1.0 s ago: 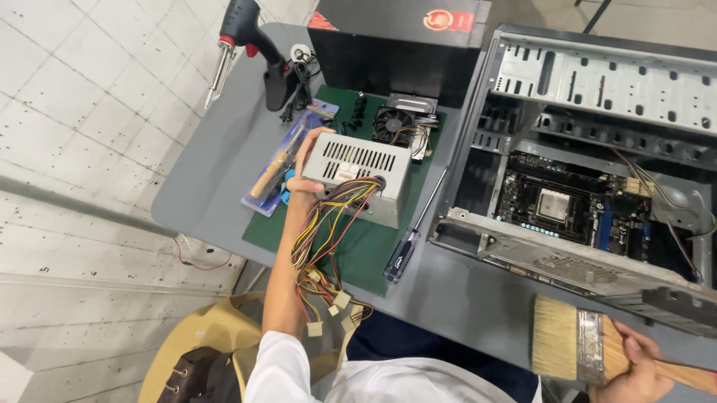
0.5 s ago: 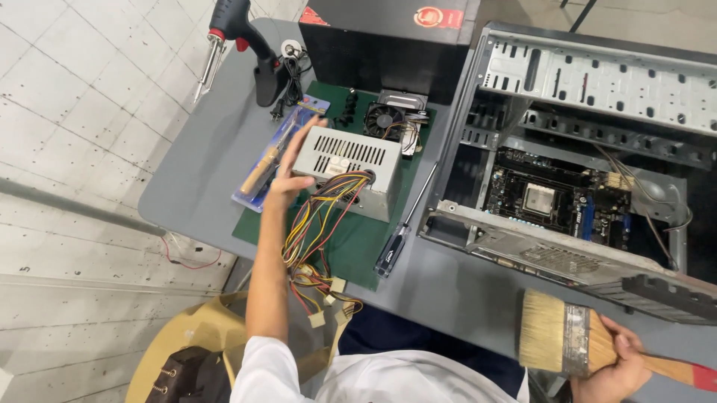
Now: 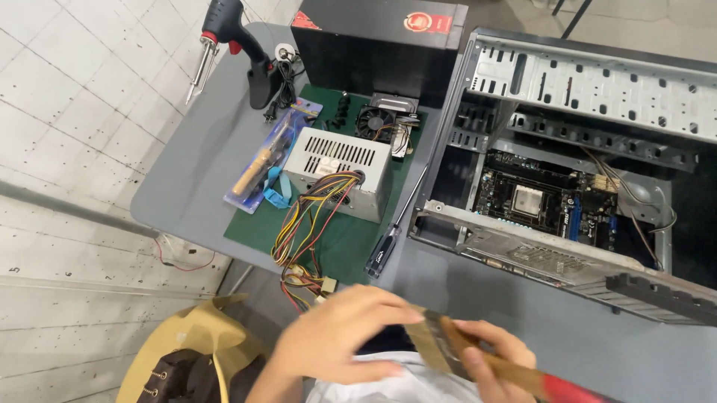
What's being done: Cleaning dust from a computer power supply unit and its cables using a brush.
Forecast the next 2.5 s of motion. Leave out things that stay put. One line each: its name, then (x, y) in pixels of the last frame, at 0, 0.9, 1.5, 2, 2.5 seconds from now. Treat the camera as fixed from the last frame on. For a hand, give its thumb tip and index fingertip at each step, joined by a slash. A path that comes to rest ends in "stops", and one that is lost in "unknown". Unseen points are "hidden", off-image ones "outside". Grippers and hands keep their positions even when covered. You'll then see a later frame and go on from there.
wide paintbrush with red-tipped wooden handle: (463, 349) (348, 309) (341, 282) (338, 255) (340, 244)
dark-handled screwdriver: (394, 226) (394, 226) (405, 247) (436, 317) outside
left hand: (395, 371)/(410, 317) (350, 324)/(357, 299) (332, 287)/(337, 281) (336, 268)/(318, 253) (374, 277)/(350, 245)
right hand: (473, 348)/(464, 327) (419, 295)/(403, 283) (392, 306)/(393, 293) (439, 373)/(450, 372) (702, 398)/(700, 394)

